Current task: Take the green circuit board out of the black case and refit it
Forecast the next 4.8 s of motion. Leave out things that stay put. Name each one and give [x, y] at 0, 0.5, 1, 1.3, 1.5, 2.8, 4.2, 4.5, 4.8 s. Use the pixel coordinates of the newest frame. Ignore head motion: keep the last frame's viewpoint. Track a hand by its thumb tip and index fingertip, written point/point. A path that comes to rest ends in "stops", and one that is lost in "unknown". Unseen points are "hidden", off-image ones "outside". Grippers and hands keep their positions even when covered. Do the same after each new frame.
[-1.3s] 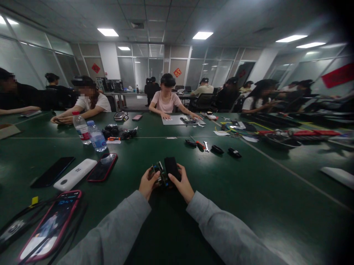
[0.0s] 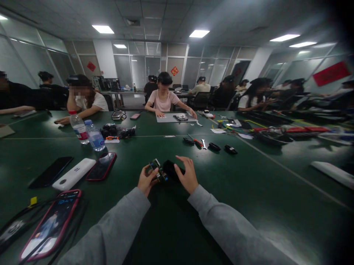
green circuit board: [158, 171] [161, 166] [160, 170] [163, 172] [166, 169] [172, 168] hidden [269, 160] [195, 158]
black plastic case: [171, 169] [175, 168] [175, 168] [175, 168] [175, 168] [168, 173] hidden [267, 163] [193, 160]
left hand: [157, 169]/[152, 165] [157, 169]/[149, 164] [159, 171]/[158, 165] [163, 175]/[160, 166] [156, 168]/[159, 164] [151, 165]/[152, 162] [154, 168]/[154, 164] stops
right hand: [176, 166]/[177, 157] [170, 170]/[170, 159] [170, 170]/[164, 169] [163, 183]/[162, 171] [166, 176]/[167, 162] [172, 174]/[171, 160] unknown

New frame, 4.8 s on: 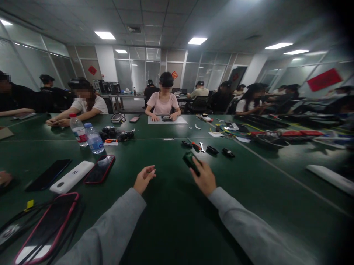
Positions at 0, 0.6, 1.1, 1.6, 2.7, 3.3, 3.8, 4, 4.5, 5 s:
green circuit board: [192, 161] [160, 178] [158, 178] hidden [159, 177] [160, 176] [158, 176] [157, 176] [156, 174] [165, 173]
black plastic case: [190, 163] [160, 181] [158, 181] [159, 177] [174, 168] [173, 169] [172, 172] [173, 171] stops
left hand: [154, 171]/[153, 166] [153, 171]/[154, 165] [153, 170]/[151, 162] [154, 171]/[157, 171] stops
right hand: [195, 170]/[195, 158] [160, 187]/[164, 169] [166, 181]/[163, 173] [164, 187]/[162, 172] [184, 164]/[178, 163] [176, 171]/[177, 163] [181, 167]/[179, 171] [181, 167]/[180, 170] [161, 191]/[158, 178] [170, 177]/[169, 169]

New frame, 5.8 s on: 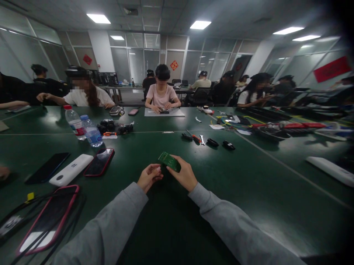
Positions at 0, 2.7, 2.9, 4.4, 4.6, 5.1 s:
green circuit board: [169, 161] hidden [234, 151] [159, 172] [158, 170] [158, 168]
black plastic case: [169, 169] hidden [232, 155] [155, 168] [155, 166] [155, 164]
left hand: [160, 169]/[159, 166] [160, 169]/[162, 168] [159, 168]/[161, 166] [155, 165]/[154, 160] [153, 164]/[152, 158] [152, 164]/[149, 158]

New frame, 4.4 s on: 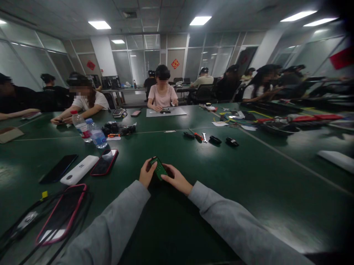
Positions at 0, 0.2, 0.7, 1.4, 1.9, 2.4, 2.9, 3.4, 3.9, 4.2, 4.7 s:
green circuit board: [160, 170] [160, 168] [159, 167] [160, 167] [159, 166] [160, 167] [161, 167] [162, 171] [160, 162] hidden hidden
black plastic case: [157, 166] [156, 165] [156, 163] [157, 164] [157, 163] [158, 164] [158, 165] [162, 166] [168, 164] [167, 165] [165, 166]
left hand: [156, 163]/[155, 159] [154, 163]/[153, 157] [153, 163]/[151, 157] [153, 163]/[152, 157] [154, 163]/[151, 157] [155, 164]/[152, 157] [155, 164]/[153, 158] [158, 165]/[157, 159] [161, 166]/[158, 159] [166, 169]/[164, 162] [162, 166]/[162, 162]
right hand: [163, 177]/[162, 165] [163, 174]/[164, 163] [162, 174]/[164, 163] [164, 175]/[163, 163] [164, 174]/[163, 164] [164, 173]/[164, 164] [164, 174]/[165, 164] [163, 174]/[163, 166] [166, 170]/[169, 160] stops

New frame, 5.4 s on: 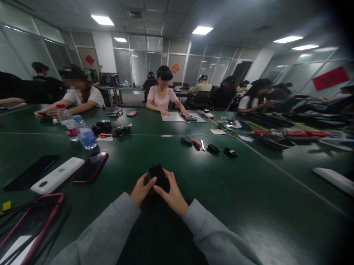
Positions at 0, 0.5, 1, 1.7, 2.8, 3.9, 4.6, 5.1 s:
green circuit board: hidden hidden [152, 175] [151, 176] [152, 178] [158, 175] [160, 177] [163, 180]
black plastic case: [159, 179] [157, 175] [164, 175] [173, 165] [171, 174] [173, 171] stops
left hand: [156, 178]/[156, 172] [154, 174]/[153, 171] [154, 176]/[153, 171] [149, 171]/[151, 169] [151, 173]/[151, 171] [157, 178]/[153, 174] [153, 176]/[153, 170] [157, 182]/[157, 174]
right hand: [157, 187]/[162, 168] [170, 179]/[182, 162] [164, 181]/[169, 165] [179, 167]/[177, 165] [180, 168]/[177, 165] [166, 183]/[163, 173] [170, 176]/[165, 176] [159, 189]/[161, 177]

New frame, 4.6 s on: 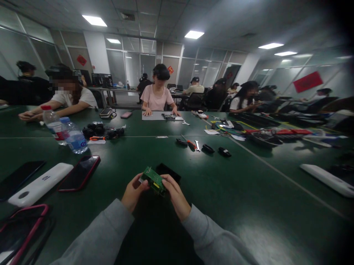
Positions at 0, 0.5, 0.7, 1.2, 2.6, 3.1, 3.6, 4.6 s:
green circuit board: [154, 180] [157, 184] [158, 184] [179, 171] [228, 162] [274, 168] [266, 169] [152, 187]
black plastic case: [169, 174] [169, 174] [169, 174] [169, 174] [223, 167] [268, 172] [263, 173] [147, 187]
left hand: [147, 181]/[147, 174] [151, 186]/[151, 178] [152, 187]/[151, 177] [139, 173]/[143, 168] [140, 174]/[146, 172] [140, 173]/[147, 173] [139, 172]/[146, 173] [145, 178]/[146, 170]
right hand: [165, 179]/[160, 180] [153, 194]/[156, 181] [152, 194]/[154, 180] [173, 173]/[180, 163] [224, 167]/[231, 158] [270, 162]/[275, 164] [263, 168]/[270, 162] [151, 197]/[155, 178]

